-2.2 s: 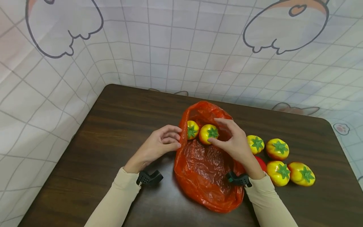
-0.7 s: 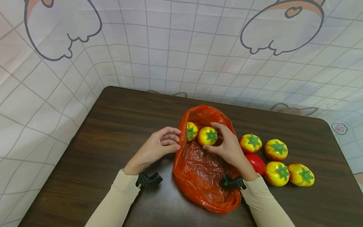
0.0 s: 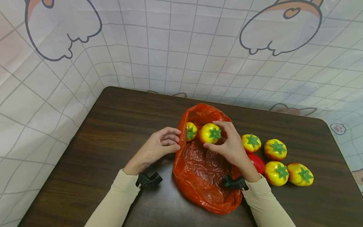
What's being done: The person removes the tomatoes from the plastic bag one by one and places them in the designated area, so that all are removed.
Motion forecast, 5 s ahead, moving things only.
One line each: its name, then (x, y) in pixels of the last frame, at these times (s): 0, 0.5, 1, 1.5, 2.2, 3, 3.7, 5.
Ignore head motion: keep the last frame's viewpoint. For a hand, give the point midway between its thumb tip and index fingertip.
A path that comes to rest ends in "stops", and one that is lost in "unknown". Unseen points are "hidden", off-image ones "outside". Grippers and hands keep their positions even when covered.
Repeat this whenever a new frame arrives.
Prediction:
yellow-red tomato with green leaves: (210, 134) (213, 132) (217, 130) (226, 130) (248, 132) (273, 135) (290, 140) (303, 148)
right hand: (207, 133) (211, 130) (214, 129) (223, 128) (244, 130) (269, 134) (285, 139) (296, 146)

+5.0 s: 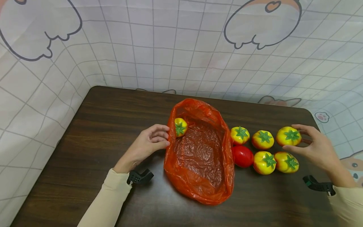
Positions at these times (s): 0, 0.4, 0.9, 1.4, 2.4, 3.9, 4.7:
yellow-red tomato with green leaves: (289, 137) (285, 138) (282, 139) (278, 139) stops
right hand: (282, 135) (279, 137) (276, 137) (274, 137) (264, 122) (195, 121) (183, 127)

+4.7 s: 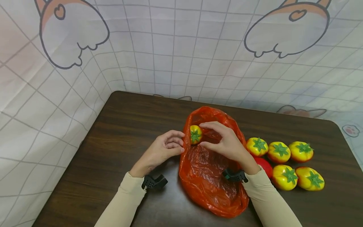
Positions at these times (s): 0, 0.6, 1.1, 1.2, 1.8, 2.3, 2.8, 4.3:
yellow-red tomato with green leaves: (195, 134) (195, 134) (195, 134) (195, 135) (195, 136) (197, 137) (200, 136) (238, 146)
right hand: (199, 134) (197, 136) (194, 135) (194, 135) (195, 136) (197, 136) (202, 135) (239, 146)

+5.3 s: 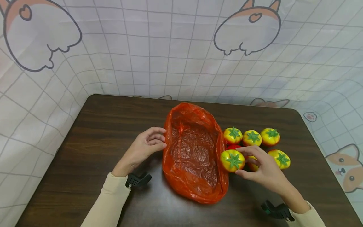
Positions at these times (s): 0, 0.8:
yellow-red tomato with green leaves: (233, 160) (235, 178)
right hand: (233, 159) (236, 175)

